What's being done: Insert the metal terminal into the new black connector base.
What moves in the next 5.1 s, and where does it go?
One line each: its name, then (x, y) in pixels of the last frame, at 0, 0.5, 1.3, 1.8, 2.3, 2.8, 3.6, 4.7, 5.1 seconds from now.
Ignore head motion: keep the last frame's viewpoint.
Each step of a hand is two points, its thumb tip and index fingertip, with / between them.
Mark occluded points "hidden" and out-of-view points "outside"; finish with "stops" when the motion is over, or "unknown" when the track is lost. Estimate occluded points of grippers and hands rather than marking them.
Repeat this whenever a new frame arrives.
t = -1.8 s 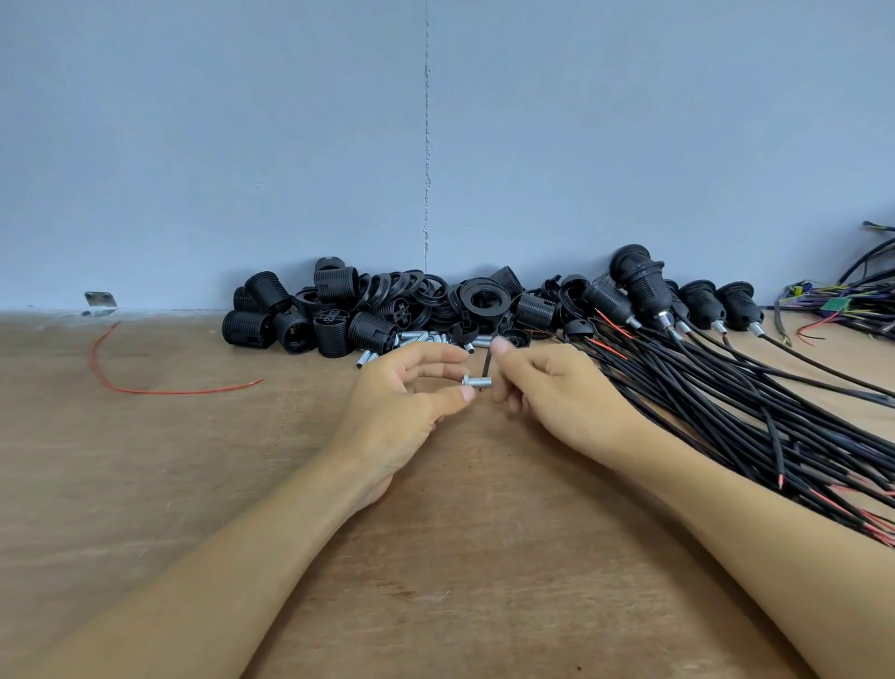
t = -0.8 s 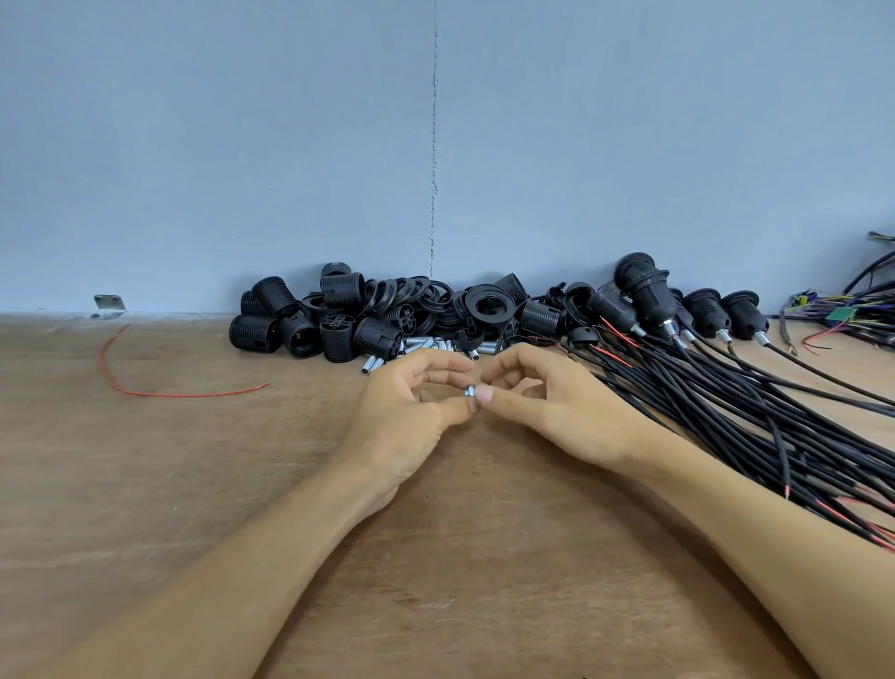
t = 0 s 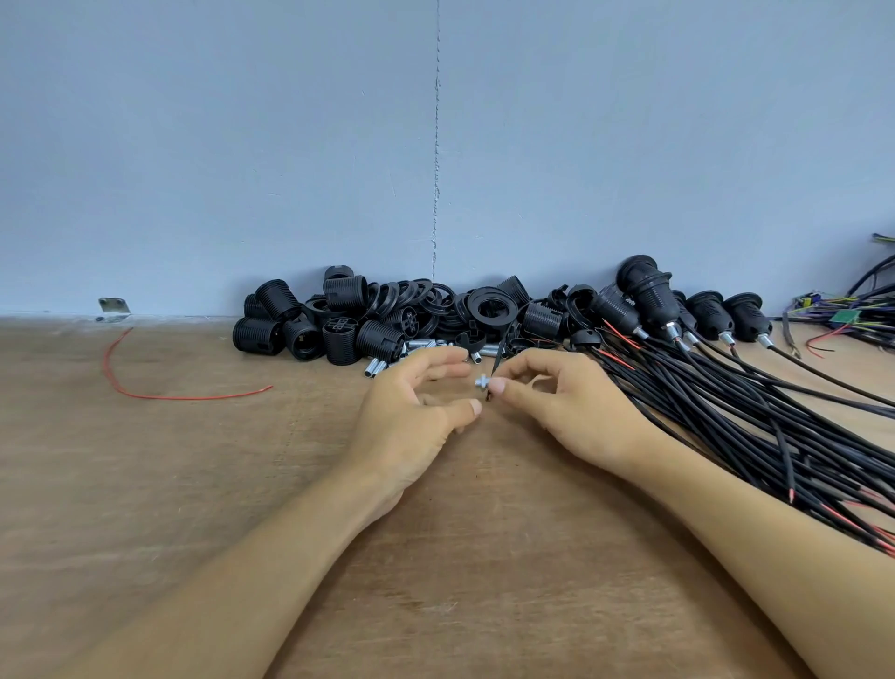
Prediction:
silver threaded metal terminal tube: (484, 382) (509, 383) (519, 367) (484, 364) (493, 350) (480, 373) (480, 367) (488, 379) (491, 381)
small silver nut: (481, 382) (506, 383) (517, 367) (481, 364) (490, 350) (473, 373) hidden (479, 378) (484, 381)
black connector base cap: hidden hidden (534, 359) (482, 377) (457, 374) (456, 377) (463, 369) (466, 375) (470, 379)
left hand: (479, 406)/(472, 354) (473, 396)/(481, 372) (473, 400)/(485, 390) (485, 389)/(475, 314) (453, 353)/(464, 359) (449, 359)/(465, 364) (458, 367)/(475, 371) (462, 371)/(476, 378) (470, 374)/(481, 382)
right hand: (488, 383)/(493, 391) (512, 378)/(518, 382) (526, 361)/(530, 371) (493, 360)/(485, 384) (497, 360)/(497, 354) (483, 379)/(483, 372) (487, 358)/(494, 390) (481, 373)/(492, 394) (480, 380)/(490, 390)

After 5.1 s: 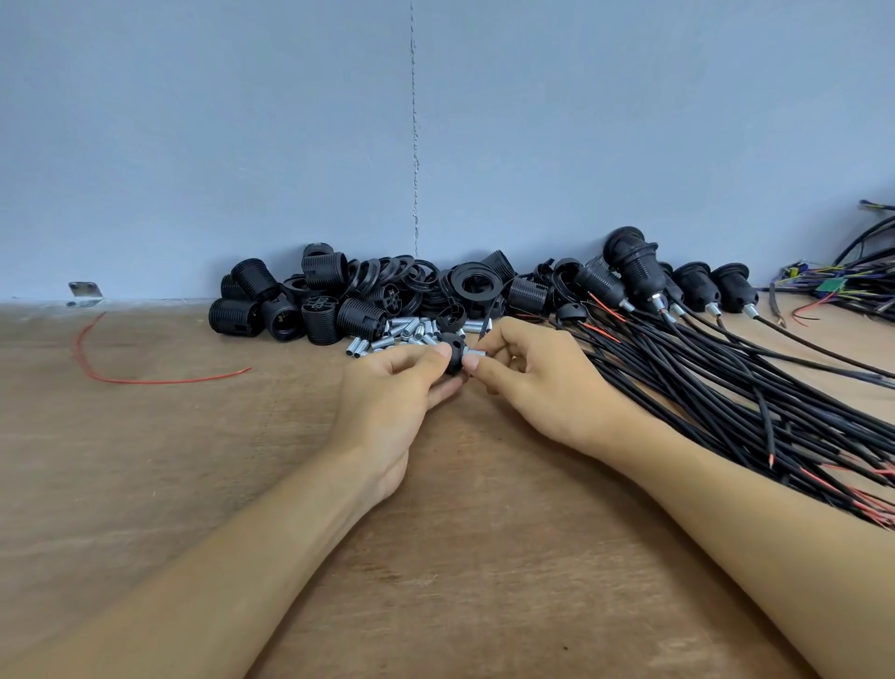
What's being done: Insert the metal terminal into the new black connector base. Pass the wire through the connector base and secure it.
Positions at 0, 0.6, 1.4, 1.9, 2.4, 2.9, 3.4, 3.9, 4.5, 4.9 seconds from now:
silver threaded metal terminal tube: (473, 356) (477, 348) (475, 327) hidden hidden hidden (383, 371) (416, 381) (458, 394) (453, 394)
black connector base cap: (452, 354) (460, 347) (463, 354) (455, 348) (460, 365) (449, 366) (467, 377) (484, 388) (475, 374) (468, 372)
black cable with red and black leads: hidden hidden hidden (514, 332) (554, 309) (461, 308) (450, 350) (566, 250) (626, 181) (618, 165)
left hand: (452, 349)/(462, 357) (462, 345)/(447, 340) (471, 335)/(462, 331) (486, 358)/(465, 306) (487, 380)/(476, 343) (495, 331)/(496, 344) (361, 303)/(374, 321) (508, 407)/(492, 362) (504, 395)/(488, 344) (503, 388)/(477, 340)
right hand: (462, 355)/(472, 365) (478, 322)/(485, 377) (479, 315)/(494, 368) (518, 314)/(511, 351) (577, 310)/(571, 309) (489, 316)/(477, 308) (495, 346)/(487, 342) (527, 278)/(521, 288) (506, 281)/(515, 290) (509, 277)/(517, 288)

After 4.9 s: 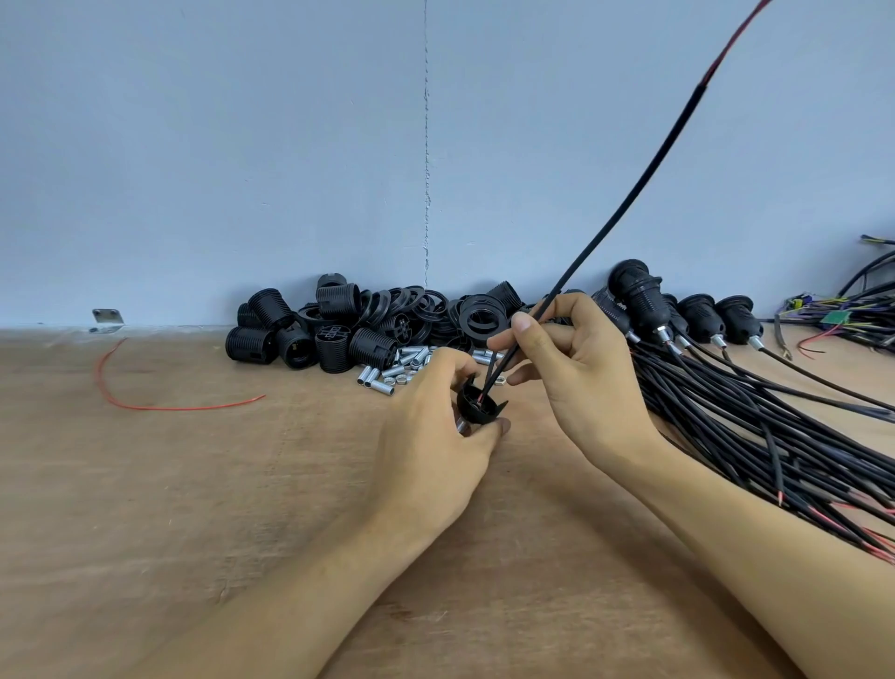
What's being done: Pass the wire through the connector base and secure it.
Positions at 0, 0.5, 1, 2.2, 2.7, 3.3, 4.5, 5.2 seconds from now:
silver threaded metal terminal tube: (463, 426) (457, 421) (460, 418) (478, 373) (480, 379) (410, 361) hidden hidden
black connector base cap: (478, 405) (472, 400) (476, 396) (456, 363) (459, 368) (389, 361) (484, 388) (499, 393)
black cable with red and black leads: (622, 210) (605, 214) (560, 215) (400, 332) (532, 390) (480, 372) (611, 380) (615, 384)
left hand: (511, 420)/(487, 374) (503, 413)/(479, 374) (511, 409)/(492, 370) (461, 356)/(431, 339) (482, 377)/(448, 364) (392, 344)/(379, 346) (471, 378)/(482, 382) (411, 363)/(405, 366)
right hand: (518, 313)/(526, 323) (511, 318)/(527, 329) (490, 329)/(512, 347) (505, 360)/(484, 363) (551, 345)/(554, 333) (488, 379)/(474, 367) (472, 399)/(458, 365) (483, 401)/(467, 371)

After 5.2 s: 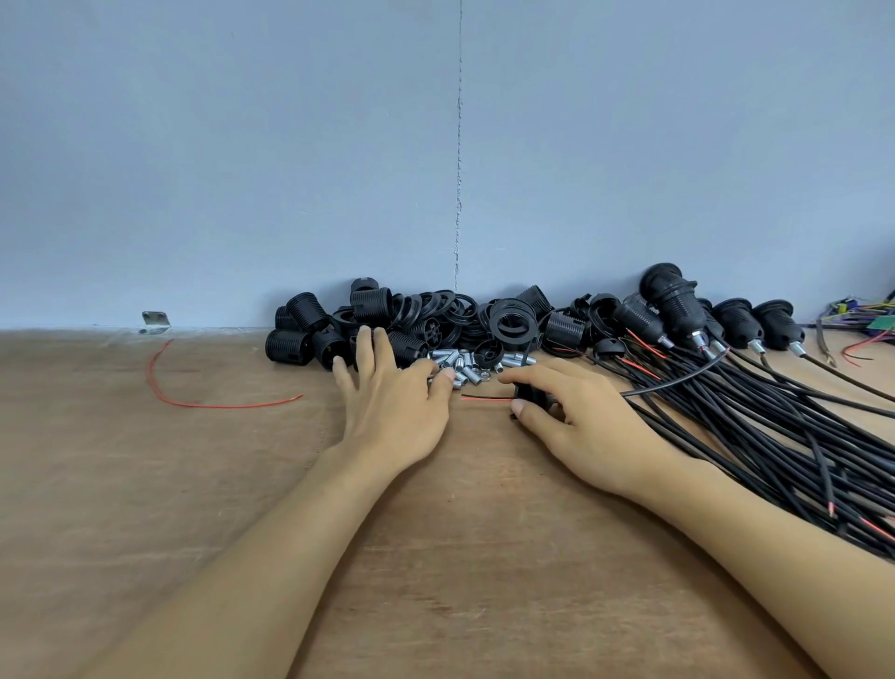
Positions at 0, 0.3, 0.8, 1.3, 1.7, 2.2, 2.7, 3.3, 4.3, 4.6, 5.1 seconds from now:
black connector base cap: (531, 396) (532, 396) (551, 398) (567, 406) (564, 413) (559, 415) (562, 414) (572, 397) (563, 397) (563, 399) (557, 405)
black cable with red and black leads: (650, 389) (654, 390) (663, 387) (671, 386) (663, 388) (649, 392) (654, 390) (674, 384) (668, 391) (669, 390) (664, 395)
black threaded socket body: (404, 349) (404, 349) (433, 327) (477, 397) (483, 407) (489, 414) (493, 420) (474, 405) (479, 410) stops
silver metal tube: hidden hidden hidden (347, 451) (297, 481) (218, 539) hidden hidden hidden hidden hidden
left hand: (443, 366)/(436, 369) (437, 364)/(431, 365) (438, 374)/(453, 346) (474, 410)/(474, 384) (484, 388)/(478, 379) (484, 396)/(492, 394) (489, 416)/(497, 398) (461, 433)/(485, 389) (473, 436)/(483, 390) (473, 437)/(487, 392) (484, 436)/(487, 387)
right hand: (515, 404)/(499, 374) (515, 402)/(500, 373) (532, 397)/(508, 388) (526, 412)/(523, 408) (526, 413)/(519, 410) (518, 428)/(522, 425) (526, 426)/(527, 427) (519, 401)/(520, 409) (505, 401)/(518, 411) stops

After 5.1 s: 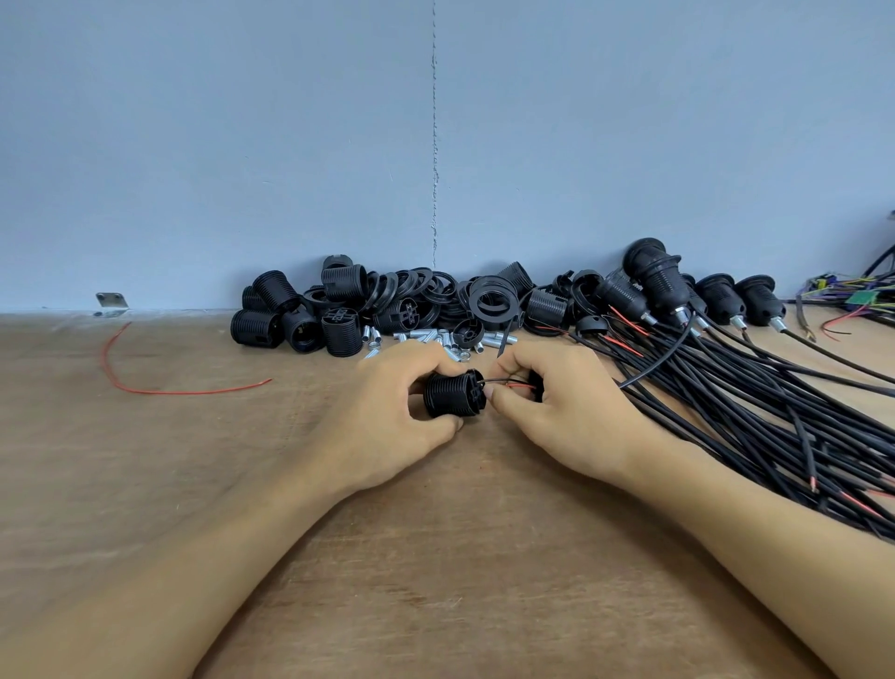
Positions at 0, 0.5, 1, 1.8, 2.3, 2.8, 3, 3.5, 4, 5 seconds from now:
black connector base cap: (537, 384) (538, 384) (539, 386) (542, 386) (541, 387) (545, 381) (544, 381) (539, 383) (527, 414) (520, 414)
left hand: (461, 417)/(465, 367) (462, 419)/(462, 370) (464, 421)/(463, 374) (470, 421)/(474, 367) (466, 423)/(474, 374) (468, 421)/(478, 373) (468, 423)/(475, 374) (467, 425)/(470, 378) (454, 418)/(448, 380) (456, 420)/(445, 376)

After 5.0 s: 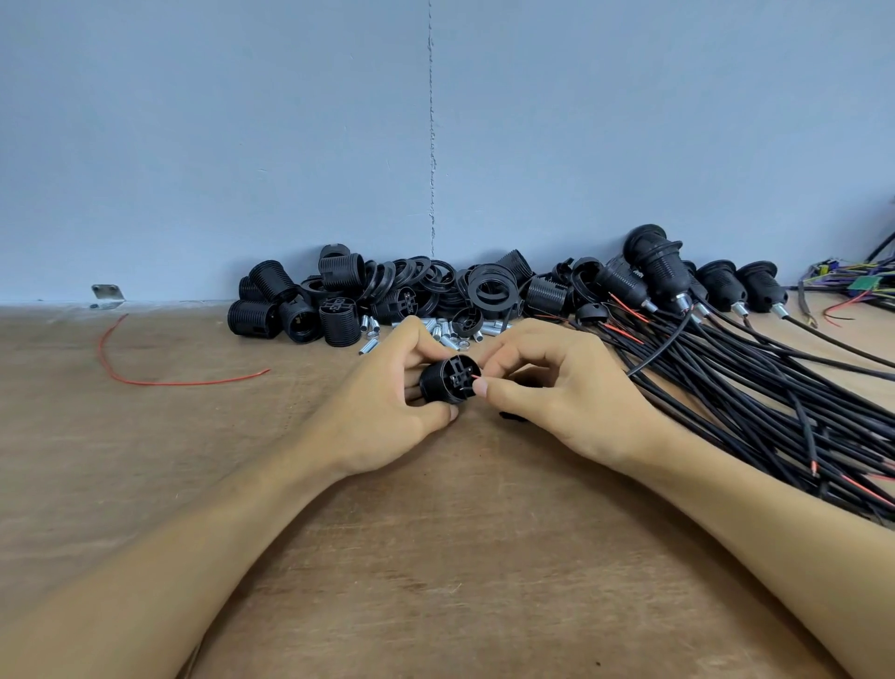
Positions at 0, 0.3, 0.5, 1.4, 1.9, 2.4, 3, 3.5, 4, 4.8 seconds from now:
black connector base cap: (520, 402) (524, 398) (526, 394) (528, 395) (527, 392) (529, 389) (532, 384) (535, 385) (528, 391) (532, 385)
right hand: (478, 388)/(489, 393) (479, 389)/(490, 396) (478, 386)/(490, 393) (486, 380)/(496, 389) (485, 375)/(496, 392) (482, 372)/(483, 383) (486, 369)/(488, 377) (482, 375)/(485, 385) (487, 370)/(487, 378) (489, 374)/(495, 382)

